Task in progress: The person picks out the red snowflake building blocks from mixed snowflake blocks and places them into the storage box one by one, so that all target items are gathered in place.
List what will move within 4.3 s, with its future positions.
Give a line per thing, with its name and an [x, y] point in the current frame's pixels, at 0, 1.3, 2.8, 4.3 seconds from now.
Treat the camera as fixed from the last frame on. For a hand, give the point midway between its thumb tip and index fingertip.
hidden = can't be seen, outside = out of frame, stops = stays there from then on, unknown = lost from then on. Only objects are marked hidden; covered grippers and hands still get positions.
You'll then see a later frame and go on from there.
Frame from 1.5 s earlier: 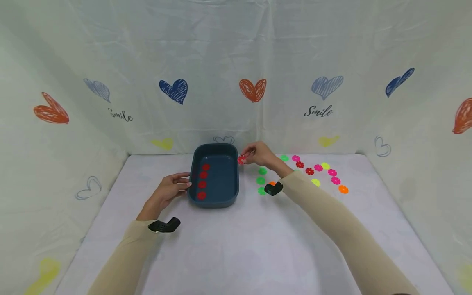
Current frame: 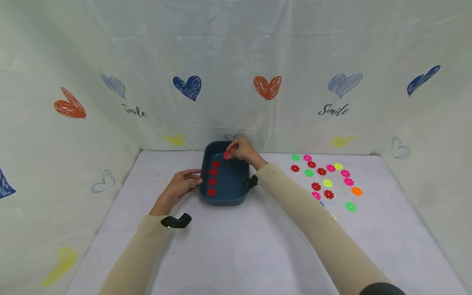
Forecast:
right hand: [226, 155] [223, 161] [232, 155] [292, 161]

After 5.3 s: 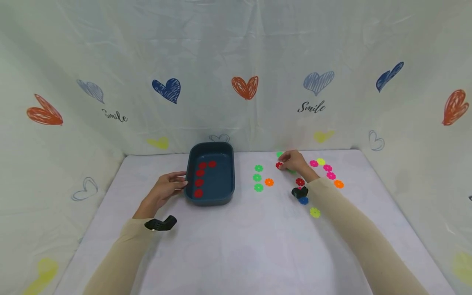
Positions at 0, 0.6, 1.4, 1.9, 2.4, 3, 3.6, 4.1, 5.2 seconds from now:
red snowflake block: [280, 166] [279, 165] [275, 165] [266, 162] [254, 159] [238, 160] [224, 161] [215, 162] [207, 169]
right hand: [278, 164] [277, 165] [274, 164] [266, 160] [254, 159] [238, 159] [222, 160] [213, 161] [205, 168]

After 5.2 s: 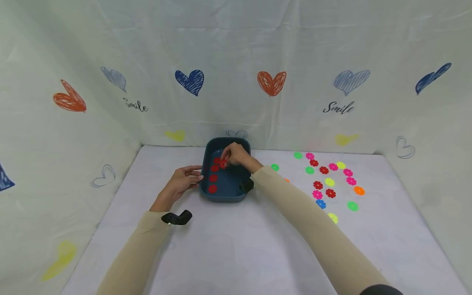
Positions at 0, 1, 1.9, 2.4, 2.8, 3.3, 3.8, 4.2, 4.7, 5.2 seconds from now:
right hand: [221, 164] [223, 167] [230, 159] [251, 159] [267, 164] [286, 169] [302, 177] [313, 181] [319, 184] [319, 185]

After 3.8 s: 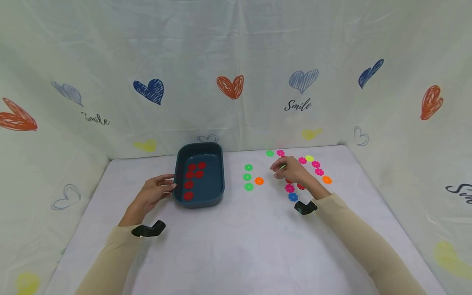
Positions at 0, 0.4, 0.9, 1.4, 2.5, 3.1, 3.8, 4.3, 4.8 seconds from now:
red snowflake block: [288, 181] [288, 181] [288, 181] [288, 181] [288, 179] [277, 173] [254, 166] [236, 165] [215, 168]
right hand: [272, 173] [283, 177] [289, 179] [289, 180] [287, 179] [278, 172] [255, 166] [235, 165] [214, 169]

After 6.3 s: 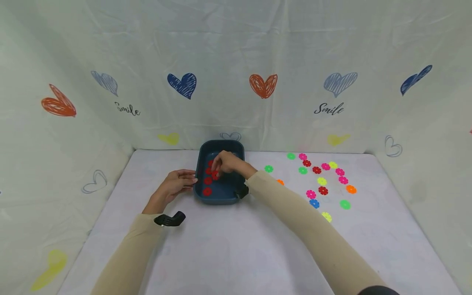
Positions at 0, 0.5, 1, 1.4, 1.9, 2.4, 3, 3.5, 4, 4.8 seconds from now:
right hand: [213, 175] [216, 176] [216, 178] [216, 178] [218, 174] [232, 168] [258, 171] [279, 176] [303, 181] [323, 188]

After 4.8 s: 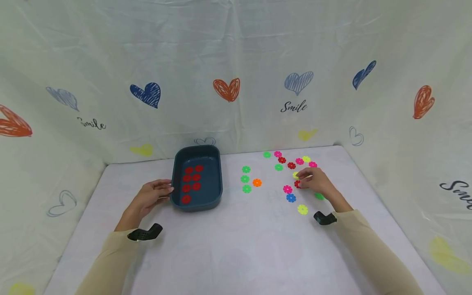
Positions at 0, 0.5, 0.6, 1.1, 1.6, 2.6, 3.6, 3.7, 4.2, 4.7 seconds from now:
red snowflake block: [298, 184] [298, 184] [298, 184] [298, 184] [297, 184] [293, 181] [262, 175] [258, 174] [241, 171] [224, 173]
right hand: [297, 182] [298, 184] [298, 184] [296, 185] [296, 186] [294, 181] [262, 174] [258, 173] [239, 171] [223, 172]

